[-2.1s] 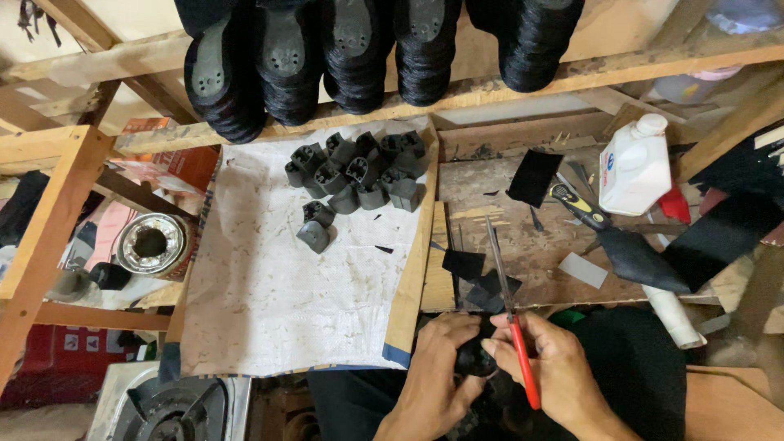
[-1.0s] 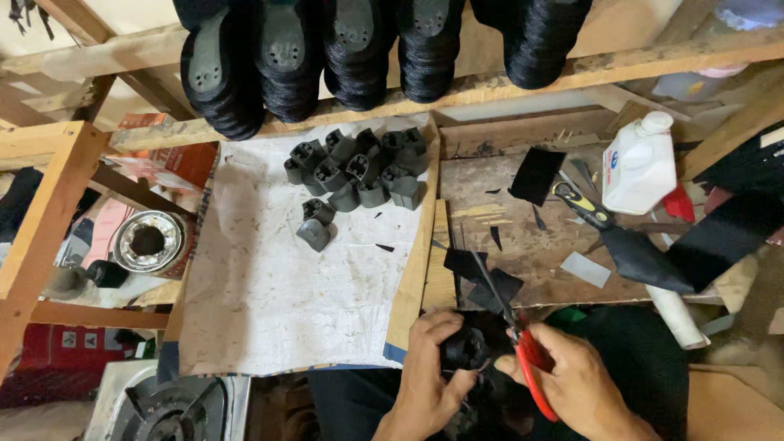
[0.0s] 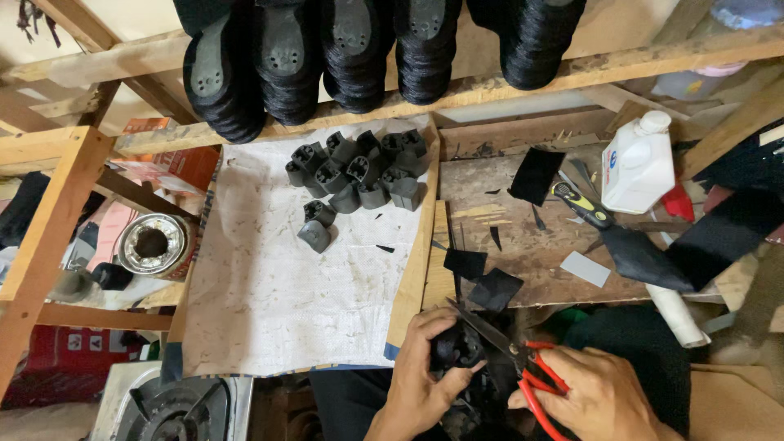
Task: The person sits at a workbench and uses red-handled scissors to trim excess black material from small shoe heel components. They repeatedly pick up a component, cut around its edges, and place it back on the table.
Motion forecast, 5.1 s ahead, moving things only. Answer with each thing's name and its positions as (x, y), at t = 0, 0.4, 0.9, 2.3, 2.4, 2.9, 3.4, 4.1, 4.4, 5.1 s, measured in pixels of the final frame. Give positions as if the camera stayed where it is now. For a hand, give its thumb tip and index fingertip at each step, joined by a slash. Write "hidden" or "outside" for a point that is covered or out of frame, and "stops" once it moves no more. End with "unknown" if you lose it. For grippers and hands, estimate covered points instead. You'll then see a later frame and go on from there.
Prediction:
red-handled scissors: (519, 364) (539, 266) (538, 250) stops
black fabric-covered shoe heel: (456, 347) (448, 333) (449, 345) (476, 360) (477, 362) (491, 364) (494, 358) (489, 362) (494, 371) (489, 380)
left hand: (470, 367)/(451, 323) (458, 352)/(442, 309) (412, 315)/(447, 291) (444, 325)/(467, 301) (445, 324)/(469, 301) (469, 347)/(483, 316) (481, 362)/(480, 317) (507, 390)/(482, 321) (509, 405)/(490, 339) (475, 362)/(488, 353)
right hand: (517, 401)/(531, 357) (533, 290)/(559, 275) (492, 327)/(485, 320) (477, 392)/(463, 336) (472, 399)/(467, 335) (477, 385)/(482, 333) (480, 376)/(487, 327) (506, 340)/(487, 330) (499, 360)/(486, 332) (496, 376)/(479, 338)

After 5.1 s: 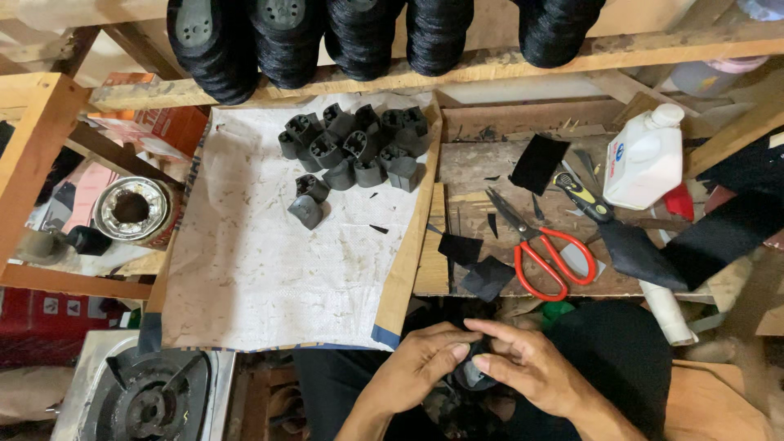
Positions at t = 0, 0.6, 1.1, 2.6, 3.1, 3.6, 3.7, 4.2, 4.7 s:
black fabric-covered shoe heel: (474, 366) (470, 335) (466, 331) (459, 323) (461, 329) (464, 323) (467, 324) (458, 325) (486, 329)
left hand: (463, 349)/(476, 341) (448, 323)/(466, 314) (444, 316)/(464, 301) (441, 309)/(458, 293) (480, 348)/(456, 289) (474, 343)/(451, 288) (474, 344)/(454, 287) (476, 342)/(442, 284) (474, 368)/(452, 280)
right hand: (482, 363)/(467, 325) (483, 335)/(476, 310) (466, 349)/(472, 307) (491, 316)/(460, 305) (481, 317)/(463, 306) (458, 350)/(457, 303) (456, 347)/(460, 303) (481, 319)/(455, 298) (501, 340)/(489, 314)

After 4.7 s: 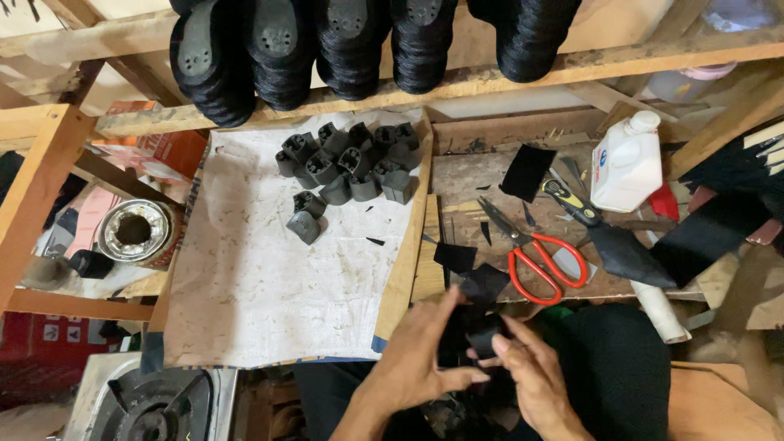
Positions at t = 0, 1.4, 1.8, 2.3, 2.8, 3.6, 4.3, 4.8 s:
black fabric-covered shoe heel: (485, 336) (515, 351) (679, 392) outside outside hidden hidden hidden
long black fabric strip: (675, 255) (675, 255) (675, 255) (675, 255) (675, 255) outside (533, 388) (502, 397)
left hand: (475, 374)/(449, 287) (409, 228)/(406, 223) (399, 230)/(395, 223) (397, 229)/(392, 222) (395, 231)/(391, 223) (414, 231)/(410, 221) (448, 359)/(463, 341) (417, 330)/(443, 321)
right hand: (501, 346)/(489, 321) (515, 369)/(524, 341) (664, 389)/(682, 383) (694, 425)/(718, 430) (707, 364)/(714, 353) outside (484, 403)/(485, 366) (522, 429)/(511, 406)

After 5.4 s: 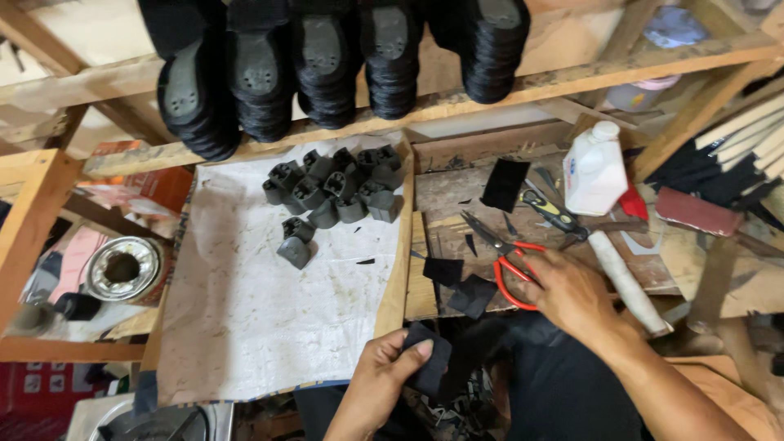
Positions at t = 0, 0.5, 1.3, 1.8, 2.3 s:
red-handled scissors: (510, 254) (517, 362) (512, 399) stops
long black fabric strip: (428, 359) (442, 354) (463, 366) (466, 366) (467, 375)
left hand: (428, 346)/(439, 350) (443, 343)/(448, 352) (461, 356)/(463, 361) (462, 359)/(465, 360) (468, 371)/(472, 374)
right hand: (523, 285)/(526, 257) (528, 402)/(522, 395) (523, 431)/(515, 423) (524, 435)/(516, 430) (519, 429)/(514, 430)

